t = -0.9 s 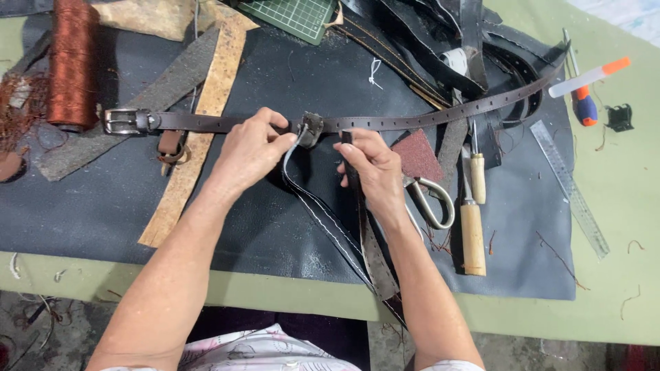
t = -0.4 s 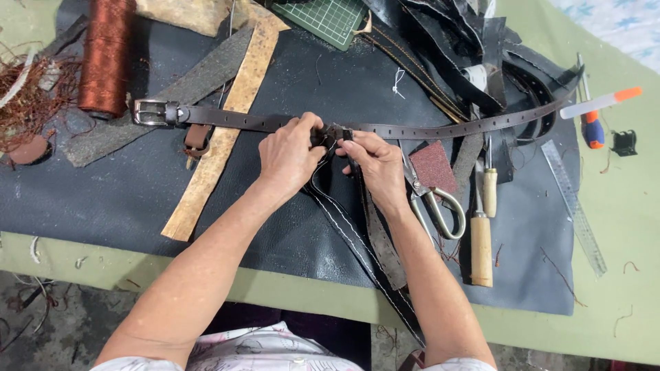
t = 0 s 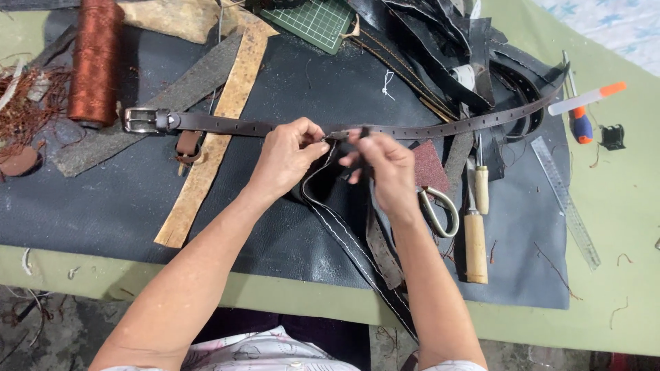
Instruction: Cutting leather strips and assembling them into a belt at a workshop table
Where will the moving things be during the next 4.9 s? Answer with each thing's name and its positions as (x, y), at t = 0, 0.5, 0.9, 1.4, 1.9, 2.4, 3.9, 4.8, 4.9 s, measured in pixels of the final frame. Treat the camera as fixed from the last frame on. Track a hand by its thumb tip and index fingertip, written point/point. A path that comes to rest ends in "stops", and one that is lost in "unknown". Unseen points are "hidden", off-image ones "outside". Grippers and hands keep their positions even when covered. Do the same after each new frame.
short black leather strip: (375, 222) (386, 216) (388, 213) (390, 213) (390, 211) (396, 209) (383, 216) (348, 159) (346, 162)
left hand: (325, 148)/(324, 140) (340, 152)/(343, 145) (341, 141)/(350, 138) (345, 169)/(349, 130) (353, 165)/(348, 147) (341, 150)/(340, 145) (351, 156)/(354, 148) (346, 130)/(344, 146) (349, 151)/(344, 162)
right hand: (363, 139)/(353, 138) (352, 149)/(352, 144) (357, 146)/(360, 142) (363, 144)/(364, 138) (363, 142)/(362, 137) (387, 139)/(374, 130) (362, 153)/(362, 157) (362, 156)/(357, 151) (357, 156)/(350, 152)

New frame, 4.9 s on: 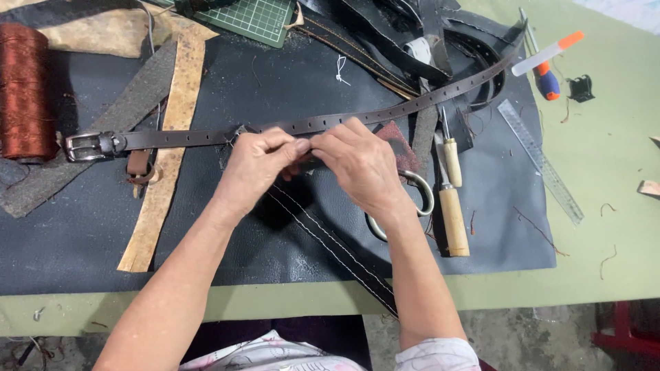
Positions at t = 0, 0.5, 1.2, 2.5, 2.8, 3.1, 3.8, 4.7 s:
short black leather strip: (307, 157) (339, 111) (305, 104) (320, 118) (319, 118) (320, 120) (319, 123) (332, 130)
large metal scissors: (408, 192) (381, 178) (408, 208) (368, 230) stops
left hand: (308, 144)/(306, 157) (306, 143)/(302, 142) (322, 157)/(318, 144) (348, 185)/(332, 160) (350, 188)/(333, 166) (348, 190)/(331, 172) (348, 182)/(336, 189) (353, 192)/(340, 199)
right hand: (316, 149)/(308, 146) (384, 218)/(402, 180) (398, 223)/(413, 191) (365, 262)/(354, 219) (366, 261)/(355, 223) (363, 261)/(356, 230) (367, 249)/(360, 233) (359, 258)/(359, 235)

